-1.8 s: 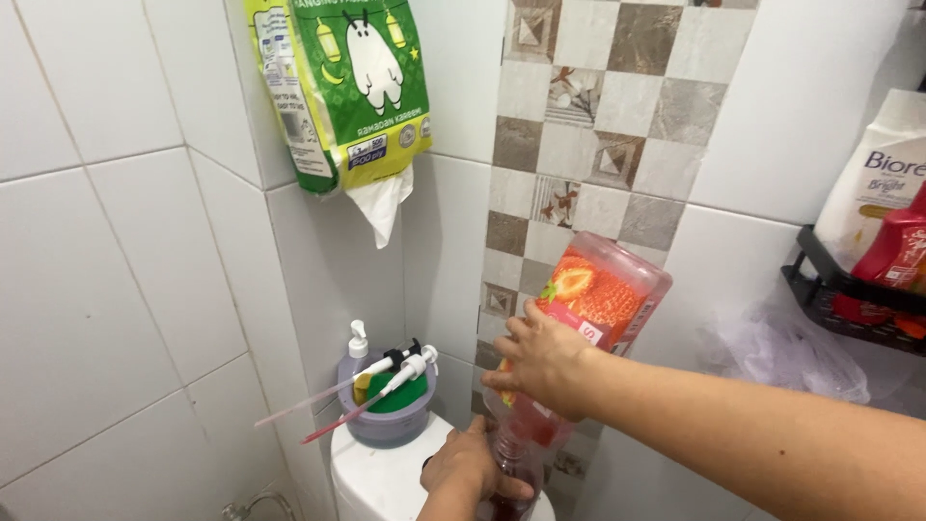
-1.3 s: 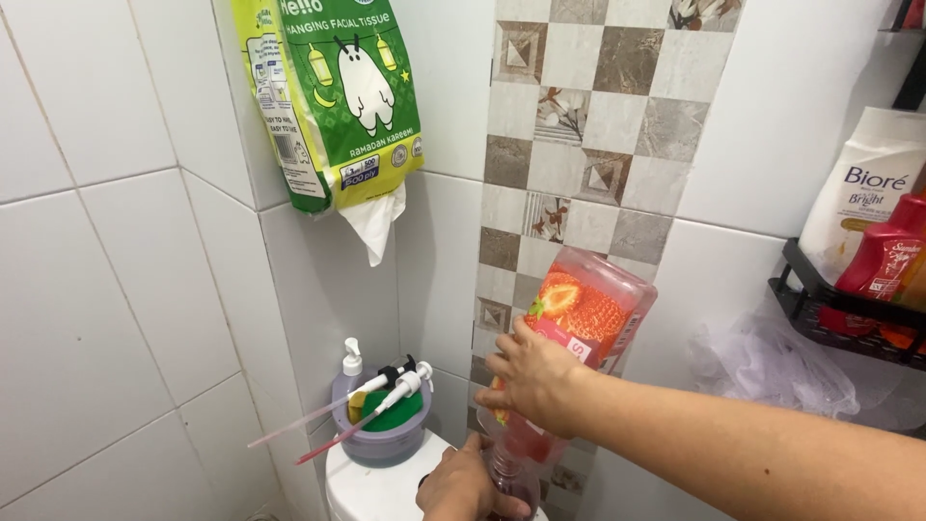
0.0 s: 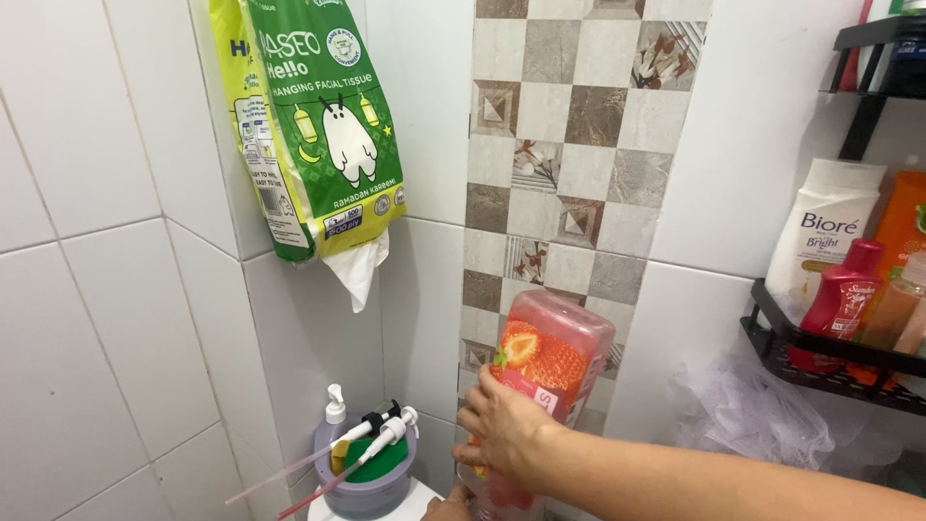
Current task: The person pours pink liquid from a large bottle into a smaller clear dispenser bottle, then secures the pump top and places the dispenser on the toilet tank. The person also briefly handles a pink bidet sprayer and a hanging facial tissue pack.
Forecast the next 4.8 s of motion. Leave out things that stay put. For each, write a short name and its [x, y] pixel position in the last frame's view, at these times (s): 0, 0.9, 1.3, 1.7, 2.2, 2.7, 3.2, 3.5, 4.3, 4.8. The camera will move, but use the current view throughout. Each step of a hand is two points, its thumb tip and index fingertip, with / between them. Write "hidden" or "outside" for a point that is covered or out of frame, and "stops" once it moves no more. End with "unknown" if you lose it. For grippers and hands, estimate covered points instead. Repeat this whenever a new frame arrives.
large pink strawberry-label bottle: [538, 394] [548, 393] [531, 394] [531, 389] [526, 390] [525, 381] [527, 378] stops
left hand: [497, 511]/[478, 494] outside/[473, 487] outside/[470, 486] outside/[467, 481] outside/[468, 483] outside/[459, 493] stops

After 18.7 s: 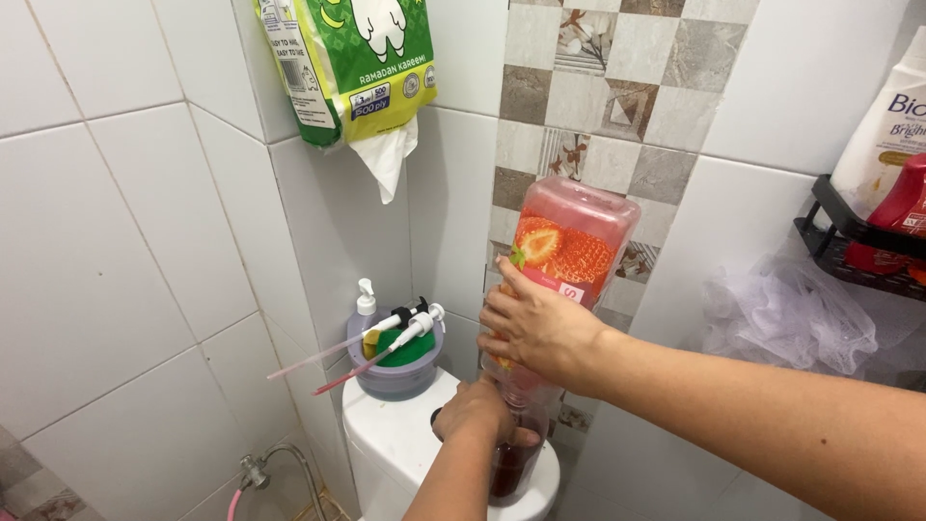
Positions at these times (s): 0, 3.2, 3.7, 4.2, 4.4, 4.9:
large pink strawberry-label bottle: [560, 282] [610, 318] [621, 389] [562, 404] [550, 401] [550, 394]
right hand: [524, 361]/[487, 337] [569, 388]/[509, 323] [585, 409]/[562, 334] [580, 429]/[567, 350] [560, 430]/[557, 357] [562, 434]/[562, 360]

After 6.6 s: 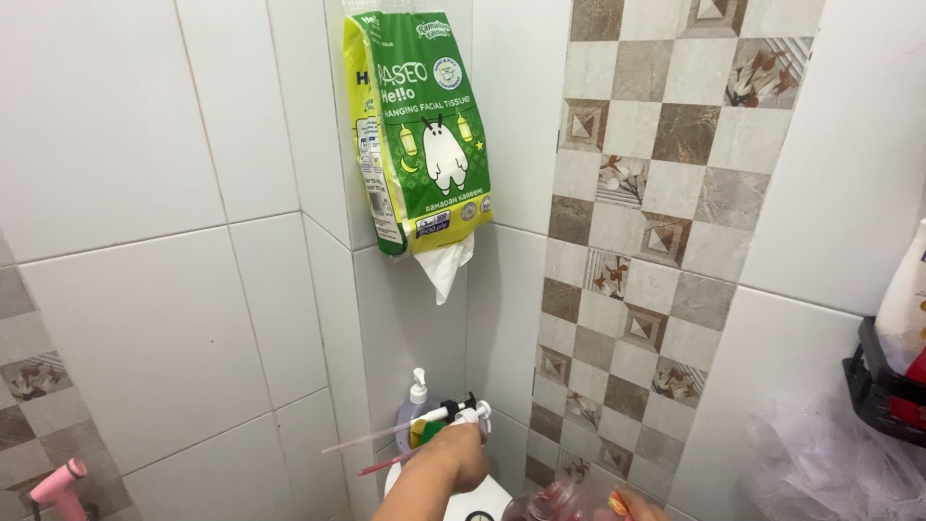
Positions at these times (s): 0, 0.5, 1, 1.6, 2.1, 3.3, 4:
large pink strawberry-label bottle: hidden hidden [601, 387] [454, 336] [368, 348] [345, 354] [342, 355]
left hand: [463, 461]/[487, 449] [468, 405]/[468, 413] [467, 362]/[450, 351] [446, 392]/[444, 324] [381, 383]/[356, 329] [367, 376]/[328, 350] [361, 377]/[324, 354]

